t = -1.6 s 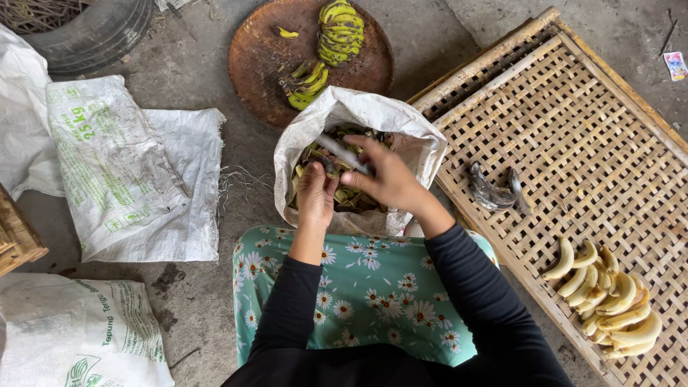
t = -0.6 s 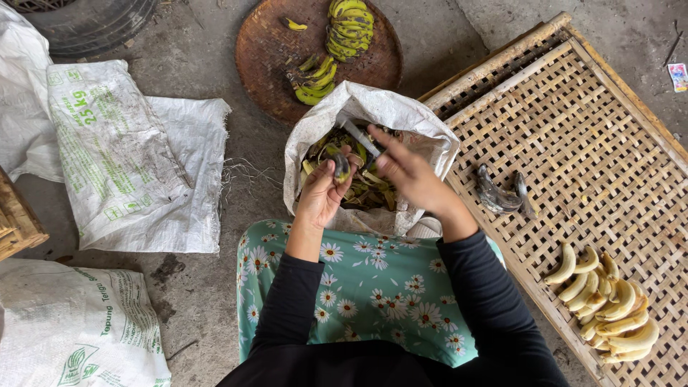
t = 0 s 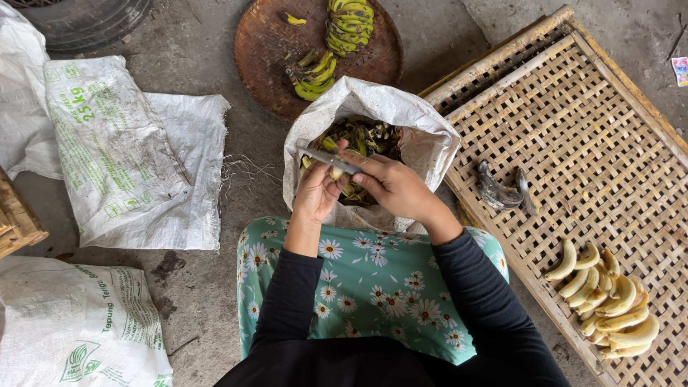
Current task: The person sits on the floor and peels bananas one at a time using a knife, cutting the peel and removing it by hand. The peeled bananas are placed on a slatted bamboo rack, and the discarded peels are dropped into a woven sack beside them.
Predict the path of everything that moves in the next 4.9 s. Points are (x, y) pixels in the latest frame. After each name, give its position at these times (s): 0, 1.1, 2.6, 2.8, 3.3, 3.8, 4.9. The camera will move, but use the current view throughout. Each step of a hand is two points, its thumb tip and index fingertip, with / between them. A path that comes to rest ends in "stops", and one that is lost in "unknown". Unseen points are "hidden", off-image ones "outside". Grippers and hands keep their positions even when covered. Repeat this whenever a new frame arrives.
knife: (335, 162) (350, 145) (348, 212) (351, 216) (354, 211) (345, 200) (680, 363)
small banana: (338, 170) (345, 170) (337, 182) (339, 185) (343, 188) (357, 202) (675, 330)
left hand: (326, 159)/(336, 149) (336, 171)/(343, 160) (305, 164)/(316, 155) (312, 167)/(319, 158) (318, 165)/(326, 161) (331, 182)/(341, 177) (682, 328)/(676, 343)
right hand: (355, 179)/(342, 152) (361, 171)/(363, 163) (374, 231)/(357, 195) (376, 234)/(359, 199) (378, 229)/(361, 196) (381, 225)/(365, 192) (664, 352)/(656, 338)

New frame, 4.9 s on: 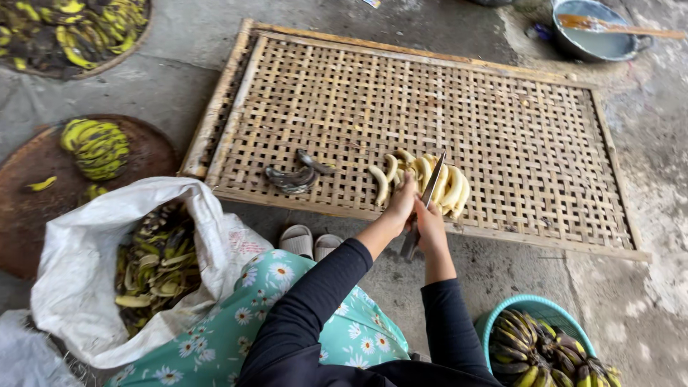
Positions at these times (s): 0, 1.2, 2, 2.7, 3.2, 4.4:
knife: (428, 196) (399, 191) (266, 223) (53, 274) hidden (101, 256)
blackened banana: (294, 176) (284, 168) (189, 163) (122, 262) (133, 264) (109, 273)
left hand: (409, 174)/(424, 183) (293, 171)/(291, 165) (159, 180)/(168, 170) (91, 276)/(97, 274) (91, 287)/(115, 265) (89, 292)/(83, 280)
right hand: (415, 198)/(407, 192) (388, 196)/(400, 184) (215, 198)/(215, 150) (65, 278)/(77, 272) (101, 235)/(99, 199) (103, 259)/(92, 232)

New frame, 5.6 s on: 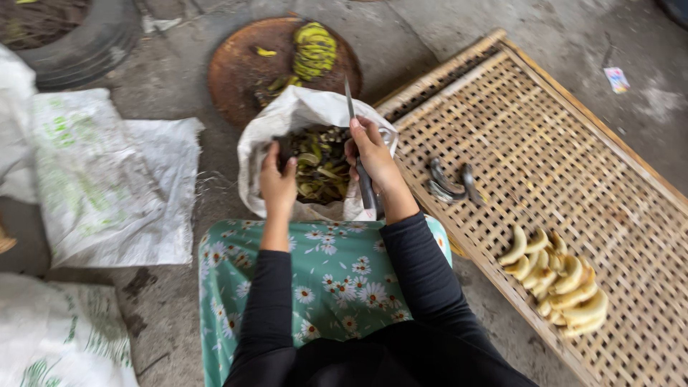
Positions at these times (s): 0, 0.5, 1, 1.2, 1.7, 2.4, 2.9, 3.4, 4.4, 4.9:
knife: (358, 151) (440, 161) (439, 121) (373, 109) (319, 145) (310, 153) (299, 162) (317, 159) (310, 164) (308, 153)
blackened banana: (443, 180) (436, 171) (412, 116) (339, 104) (293, 144) (301, 154) (291, 140) (306, 147) (291, 138) (290, 152)
left hand: (293, 158)/(277, 144) (301, 161)/(295, 149) (336, 161)/(325, 137) (341, 149)/(321, 122) (298, 165)/(286, 144) (286, 174)/(293, 150) (290, 164)/(281, 144) (298, 167)/(290, 152) (294, 148)/(286, 134) (294, 146)/(287, 136)
right hand: (354, 124)/(351, 122) (443, 180)/(449, 171) (420, 123)/(425, 112) (352, 114)/(354, 95) (310, 149)/(307, 131) (309, 151)/(304, 143) (298, 162)/(296, 138) (314, 145)/(303, 151) (307, 158)/(300, 133) (306, 150)/(303, 135)

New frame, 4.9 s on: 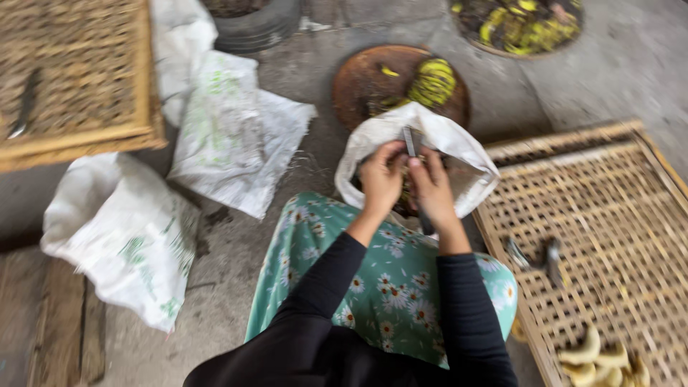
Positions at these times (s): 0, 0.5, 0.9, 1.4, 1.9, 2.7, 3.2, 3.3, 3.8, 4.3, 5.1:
knife: (414, 167) (435, 156) (497, 172) (592, 353) (559, 248) (426, 158) (391, 144) (396, 143) (422, 168) (439, 168) (382, 161)
blackened banana: (400, 159) (422, 147) (405, 135) hidden hidden hidden hidden hidden hidden hidden hidden
blackened banana: (553, 261) (553, 261) (553, 261) (553, 261) (562, 252) (404, 133) (398, 138) (402, 141) (408, 175) (407, 169) (396, 155)
left hand: (402, 156)/(401, 146) (418, 148)/(421, 135) (418, 136)/(404, 119) (363, 173)/(367, 152) (396, 180)/(396, 167) (409, 157)/(408, 140) (389, 164)/(387, 145) (392, 167)/(393, 149) (404, 192)/(409, 182) (391, 170)/(397, 164) (386, 161)/(392, 161)
right hand: (414, 163)/(415, 149) (446, 141)/(424, 149) (524, 152)/(490, 159) (625, 304)/(647, 310) (545, 258)/(558, 265) (406, 164)/(405, 155) (398, 164)/(405, 143) (402, 160)/(405, 146) (434, 151)/(410, 158) (449, 149)/(446, 139) (387, 174)/(407, 150)

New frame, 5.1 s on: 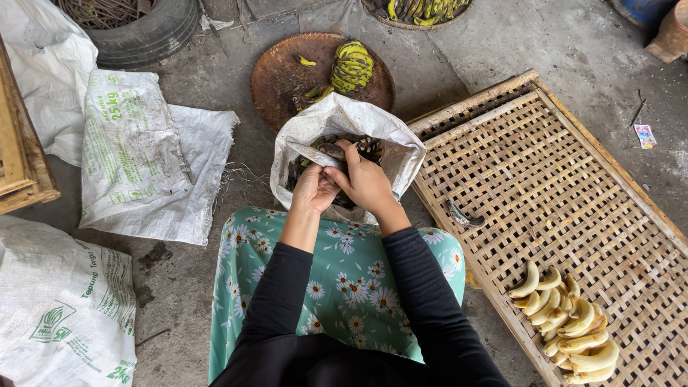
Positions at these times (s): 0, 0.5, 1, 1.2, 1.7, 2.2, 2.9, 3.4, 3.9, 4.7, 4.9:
knife: (319, 158) (339, 139) (380, 153) (411, 119) (469, 197) (509, 158) (314, 151) (345, 131) (319, 144) (521, 225) outside
blackened banana: (330, 152) (339, 154) (315, 152) (360, 158) hidden hidden hidden hidden hidden hidden hidden
blackened banana: (463, 216) (463, 216) (463, 216) (463, 216) (459, 182) (455, 143) (317, 173) (331, 161) (325, 140) hidden hidden
left hand: (325, 156)/(330, 154) (339, 159)/(339, 154) (324, 171)/(316, 153) (365, 169)/(358, 148) (467, 217)/(469, 207) (448, 155)/(455, 157) (309, 158)/(320, 156) (338, 168)/(329, 150) (324, 155)/(308, 137) (347, 163)/(341, 154) (422, 190)/(442, 180)
right hand: (327, 169)/(341, 142) (347, 149)/(348, 147) (383, 138)/(391, 131) (410, 128)/(427, 119) (542, 156)/(533, 157) (538, 153)/(516, 135) (326, 164)/(329, 126) (351, 140)/(358, 138) (336, 158)/(346, 118) (505, 234)/(526, 223) outside

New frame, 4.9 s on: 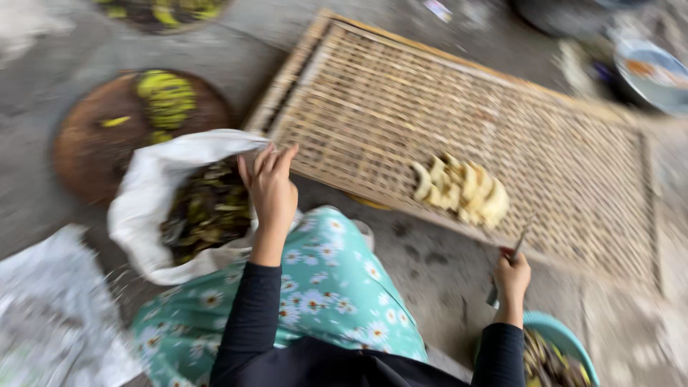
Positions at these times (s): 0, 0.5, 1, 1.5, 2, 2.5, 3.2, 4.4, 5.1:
knife: (515, 254) (579, 380) outside outside outside (406, 159) (304, 106) (332, 109) (343, 125)
bunch of dark green bananas: hidden hidden outside outside outside (367, 155) (295, 137) (299, 135) (306, 137)
left hand: (286, 172)/(294, 153) (447, 216)/(454, 206) (413, 205)/(422, 196) (425, 202)/(428, 193) (438, 204)/(442, 194) (291, 148)/(280, 134) (123, 205)/(111, 198) (219, 163)/(207, 152) (304, 117)/(301, 127)
right hand: (503, 254)/(502, 248) outside outside outside outside (388, 157)/(387, 160) (305, 127)/(315, 115) (313, 111)/(313, 106) (334, 124)/(338, 121)

